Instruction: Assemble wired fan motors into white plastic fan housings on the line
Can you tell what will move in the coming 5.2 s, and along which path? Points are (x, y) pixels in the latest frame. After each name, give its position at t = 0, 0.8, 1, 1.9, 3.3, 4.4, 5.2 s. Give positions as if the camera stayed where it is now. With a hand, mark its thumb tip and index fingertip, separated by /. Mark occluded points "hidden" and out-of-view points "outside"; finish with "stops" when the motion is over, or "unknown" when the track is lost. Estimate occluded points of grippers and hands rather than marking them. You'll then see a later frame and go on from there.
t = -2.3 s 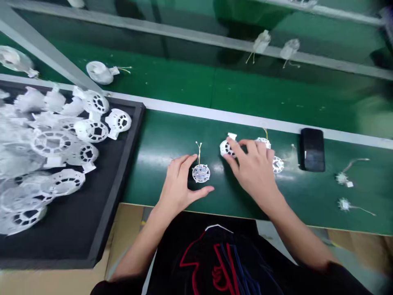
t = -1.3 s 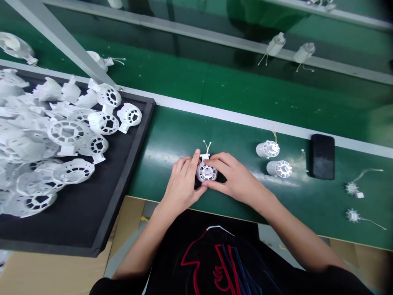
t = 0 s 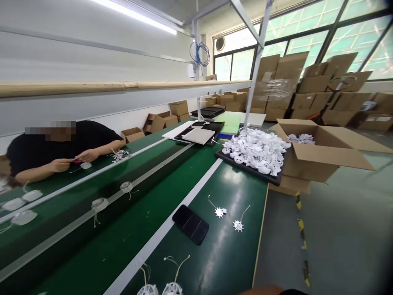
white wired fan motor: hidden hidden hidden hidden (98, 228) outside outside

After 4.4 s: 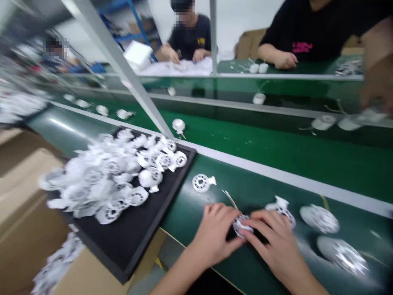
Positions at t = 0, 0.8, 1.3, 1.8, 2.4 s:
white plastic fan housing: (281, 214) (281, 214) (246, 220) (245, 219) (230, 132)
white plastic fan housing: (201, 182) (201, 182) (201, 182) (201, 182) (201, 198)
white wired fan motor: (242, 225) (238, 232) (242, 219) (241, 216) (229, 131)
left hand: (246, 239)/(243, 217) (250, 242)/(243, 210) (236, 226)/(237, 193) (236, 229)/(240, 201) (229, 133)/(225, 124)

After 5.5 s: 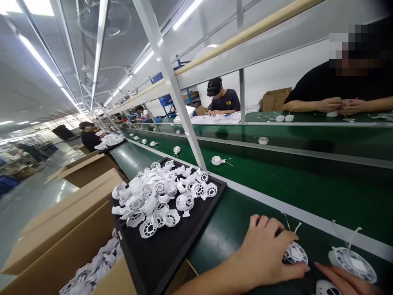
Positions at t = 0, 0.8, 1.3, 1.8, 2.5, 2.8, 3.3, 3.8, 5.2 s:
white plastic fan housing: (327, 289) (327, 289) (327, 289) outside (288, 291) (277, 206) (210, 158) stops
white wired fan motor: (295, 253) (285, 286) outside outside (284, 293) (274, 205) (210, 158) stops
white wired fan motor: (352, 265) (352, 265) (352, 265) (352, 265) (352, 265) (356, 256) (309, 261) (317, 259) (296, 287)
white plastic fan housing: hidden hidden hidden hidden hidden hidden hidden (326, 289) (292, 291)
left hand: (313, 274)/(300, 236) outside/(297, 274) outside/(296, 282) outside/(286, 251) (290, 292)/(290, 263) (293, 206)/(296, 205) (236, 192)/(238, 185) outside outside/(286, 241)

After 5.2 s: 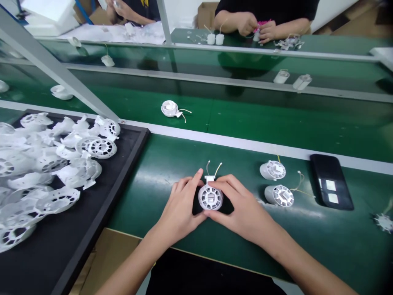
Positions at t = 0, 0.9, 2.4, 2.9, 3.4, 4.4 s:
white wired fan motor: (211, 197) (206, 106) (182, 112) stops
white plastic fan housing: (211, 197) (202, 107) (182, 112) stops
white wired fan motor: (273, 170) (276, 167) (233, 181) (230, 190) (227, 189) (219, 187)
left hand: (208, 208)/(203, 170) (228, 110)/(219, 101) (226, 190)/(244, 170) (243, 202)/(237, 178) (68, 183)/(65, 167) (218, 197)/(219, 165)
right hand: (210, 210)/(207, 186) (285, 167)/(296, 152) (237, 185)/(237, 180) unknown

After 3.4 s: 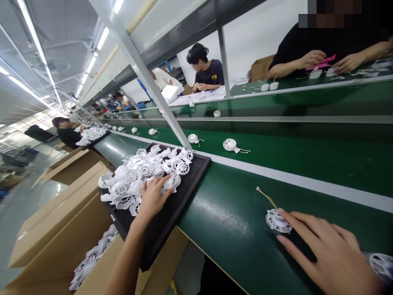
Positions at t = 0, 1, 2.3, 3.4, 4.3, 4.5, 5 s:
white wired fan motor: (286, 227) (279, 221) (274, 144) (241, 144) stops
white wired fan motor: (382, 265) hidden outside (302, 226) (305, 222) (305, 222) (311, 224)
white plastic fan housing: hidden (330, 220) (275, 144) (241, 144) stops
white plastic fan housing: hidden hidden hidden hidden (358, 215) (366, 222) (312, 222)
white plastic fan housing: hidden hidden hidden hidden (236, 201) (229, 189) (228, 188)
left hand: (168, 185)/(168, 176) (275, 233)/(276, 198) (275, 154)/(269, 143) (277, 219)/(277, 193) (241, 200)/(237, 188) (233, 185)/(227, 173) (297, 231)/(299, 188)

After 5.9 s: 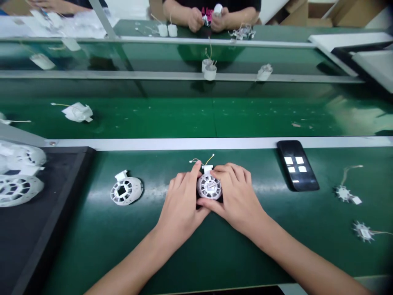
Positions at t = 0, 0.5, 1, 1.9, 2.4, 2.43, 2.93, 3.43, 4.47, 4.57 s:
white wired fan motor: (209, 187) (227, 189) (218, 188) (215, 198) (209, 203) (208, 203) (211, 192) (217, 188) (76, 104) (76, 104)
white plastic fan housing: (209, 186) (245, 213) (226, 190) (220, 204) (205, 213) (204, 212) (207, 193) (215, 188) (76, 104) (76, 104)
white plastic fan housing: (127, 190) (127, 190) (127, 190) (127, 190) (127, 190) (127, 190) (127, 190) (127, 190) (192, 177) (197, 176)
left hand: (206, 195)/(202, 160) (219, 179)/(225, 165) (208, 186)/(209, 167) (210, 182)/(216, 168) (210, 183)/(216, 169) (209, 183)/(215, 168) (208, 183)/(208, 165) (213, 191)/(210, 167) unknown
right hand: (197, 198)/(209, 173) (221, 199)/(225, 164) (226, 184)/(212, 167) (221, 191)/(217, 191) (218, 195)/(218, 192) (217, 196)/(217, 193) (217, 197)/(221, 177) (217, 196)/(221, 172) (197, 213)/(189, 178) (198, 204)/(191, 178)

